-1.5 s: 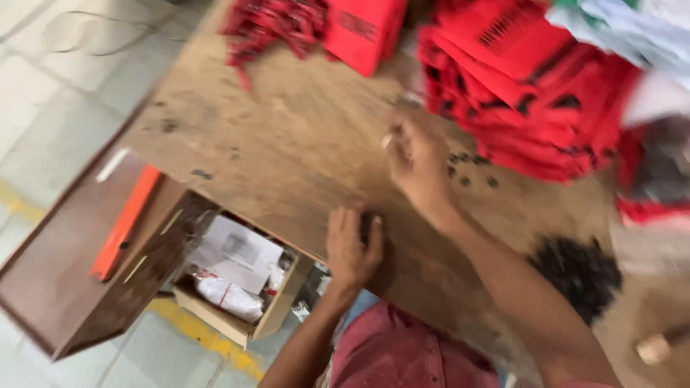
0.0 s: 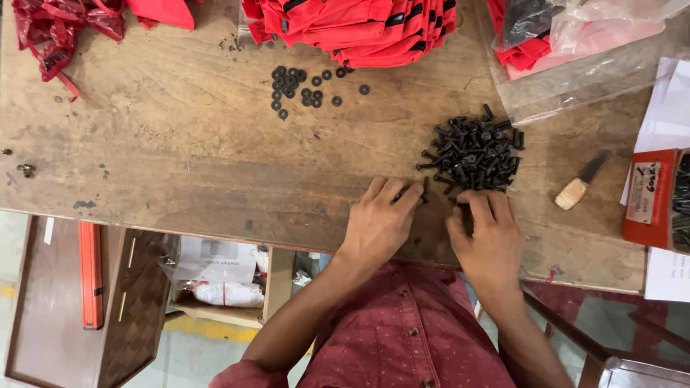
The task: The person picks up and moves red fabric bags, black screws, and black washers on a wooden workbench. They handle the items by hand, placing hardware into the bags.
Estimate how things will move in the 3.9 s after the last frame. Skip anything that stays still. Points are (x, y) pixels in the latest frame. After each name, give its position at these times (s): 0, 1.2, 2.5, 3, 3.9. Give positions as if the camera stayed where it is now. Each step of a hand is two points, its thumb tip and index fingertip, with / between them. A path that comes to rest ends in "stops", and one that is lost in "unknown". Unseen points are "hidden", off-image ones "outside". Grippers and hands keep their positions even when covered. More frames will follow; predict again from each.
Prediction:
handful of black screws: (440, 199) (402, 199) (388, 201) stops
left hand: (408, 204)/(420, 188) (397, 199)/(410, 190) (336, 182)/(399, 171) (332, 183)/(396, 169) (339, 181)/(397, 171)
right hand: (456, 211)/(464, 196) (465, 221)/(463, 205) (431, 196)/(435, 178) (411, 208)/(416, 192) (451, 214)/(451, 201)

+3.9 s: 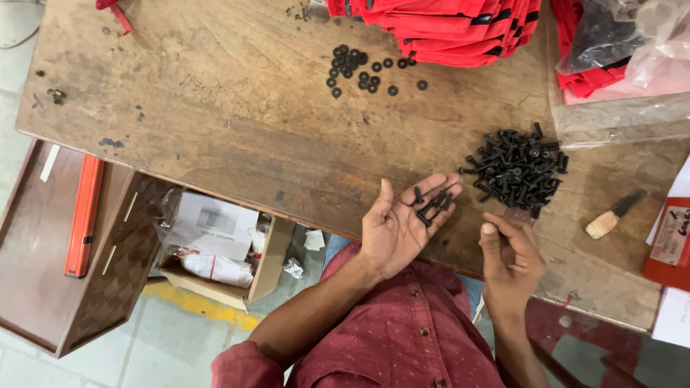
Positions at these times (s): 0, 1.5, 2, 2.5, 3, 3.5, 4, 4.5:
handful of black screws: (431, 205) (434, 206) (434, 200) (436, 206) (435, 217) (426, 205) (413, 202) (419, 202)
black Allen key: hidden hidden hidden (656, 240) (448, 209) hidden hidden hidden
left hand: (382, 177)/(443, 177) (388, 179)/(446, 180) (390, 175)/(445, 175) (393, 178)/(446, 180) (404, 185)/(455, 184) (401, 184)/(435, 185) (416, 202)/(427, 188) (418, 200)/(428, 182)

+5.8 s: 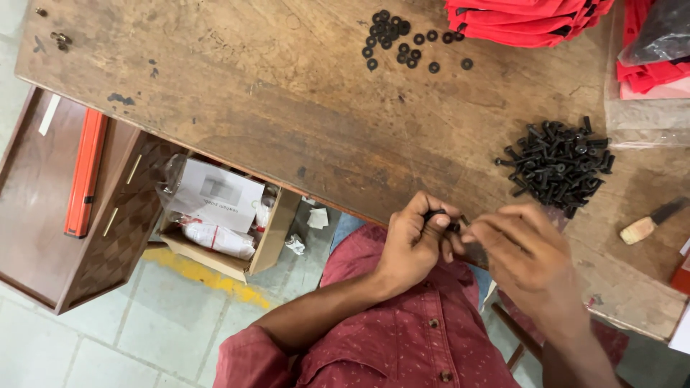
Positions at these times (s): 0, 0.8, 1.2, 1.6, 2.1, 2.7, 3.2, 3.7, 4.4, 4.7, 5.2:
handful of black screws: (442, 221) (442, 220) (441, 224) (436, 220) (455, 217) (465, 214) (469, 215) (458, 202) (445, 185) (441, 190) (458, 204)
black Allen key: (468, 226) (462, 225) (477, 232) (520, 253) (527, 222) (469, 216) (473, 219) hidden hidden hidden hidden
red fabric hardware bag: hidden hidden hidden hidden hidden hidden hidden hidden outside outside (379, 169)
left hand: (446, 212)/(452, 214) (444, 209)/(448, 209) (434, 226)/(441, 208) (439, 214)/(453, 208) (445, 201)/(472, 194) (451, 187)/(489, 185) (450, 193)/(491, 177) (488, 205)/(510, 169) outside (395, 58)/(390, 47) (407, 238)/(402, 225)
right hand: (486, 243)/(475, 225) (465, 236)/(473, 209) (461, 236)/(474, 202) (501, 233)/(507, 216) (552, 205)/(554, 186) (548, 216)/(545, 203) (544, 224)/(544, 197) (493, 186)/(471, 158) (477, 169)/(446, 165) (473, 172)/(443, 169) (487, 165)/(461, 158)

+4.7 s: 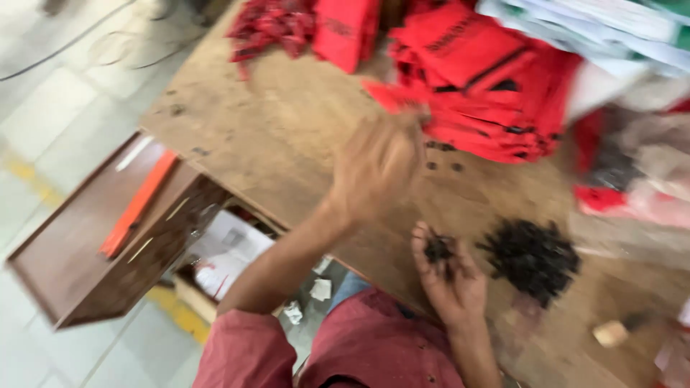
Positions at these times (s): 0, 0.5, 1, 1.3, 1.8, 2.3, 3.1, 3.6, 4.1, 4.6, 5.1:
handful of black screws: (438, 250) (451, 265) (464, 280) (459, 280) (456, 272) (468, 278) (449, 264) (445, 256) hidden hidden hidden
red fabric hardware bag: (392, 98) (379, 225) (391, 214) (397, 221) (401, 219) (404, 217) (405, 217) (424, 218) (436, 217) (364, 171) (326, 15)
left hand: (413, 136)/(410, 128) (404, 280)/(401, 267) (420, 255)/(419, 244) (417, 256)/(423, 242) (421, 248)/(415, 241) (427, 252)/(420, 249) (418, 248)/(415, 241) (432, 252)/(426, 245) (419, 229)/(414, 225) (347, 158)/(360, 162) (317, 18)/(334, 27)
right hand: (465, 240)/(441, 233) (482, 247)/(461, 238) (489, 267)/(466, 256) (482, 267)/(453, 255) (478, 257)/(461, 260) (489, 265)/(464, 258) (472, 250)/(451, 246) (490, 224)/(440, 214) (491, 219)/(436, 213) (481, 286)/(472, 264) (455, 292)/(450, 277)

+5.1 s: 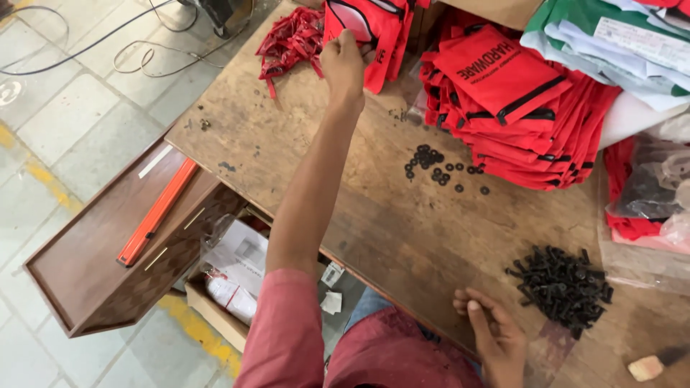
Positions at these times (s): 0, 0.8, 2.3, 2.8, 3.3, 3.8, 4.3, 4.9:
red fabric hardware bag: (358, 27) (371, 38) (404, 69) stops
left hand: (346, 30)/(361, 38) (339, 22)/(345, 29) (538, 313)/(559, 298) (529, 304)/(553, 298) (534, 303)/(545, 291) (519, 308)/(556, 307) (525, 305)/(550, 293) (521, 314)/(543, 311)
right hand: (474, 306)/(468, 291) (466, 304)/(463, 292) (576, 335)/(592, 323) (564, 329)/(578, 323) (546, 334)/(566, 318) (550, 336)/(558, 326) (570, 341)/(579, 333) (556, 350)/(561, 325)

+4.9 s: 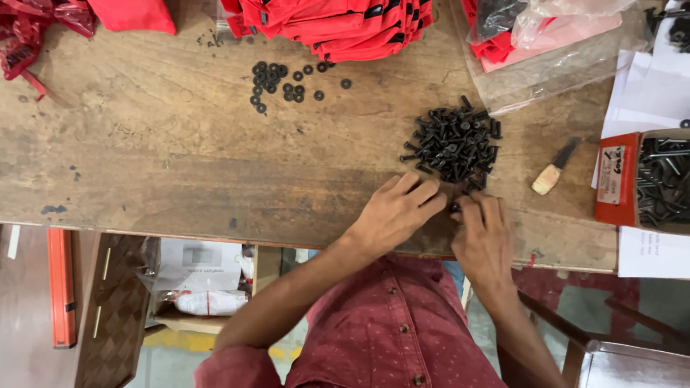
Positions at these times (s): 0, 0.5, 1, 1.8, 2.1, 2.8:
handful of black screws: (455, 205) (488, 208) (457, 210) (390, 210) (390, 207) (396, 206)
left hand: (424, 209)/(440, 196) (411, 205)/(423, 191) (385, 190)/(417, 185) (341, 176)/(410, 169) (337, 177)/(406, 171) (341, 177)/(409, 178)
right hand: (471, 220)/(465, 196) (497, 208)/(488, 203) (461, 222)/(461, 205) (398, 202)/(395, 184) (408, 192)/(405, 172) (505, 196)/(501, 177)

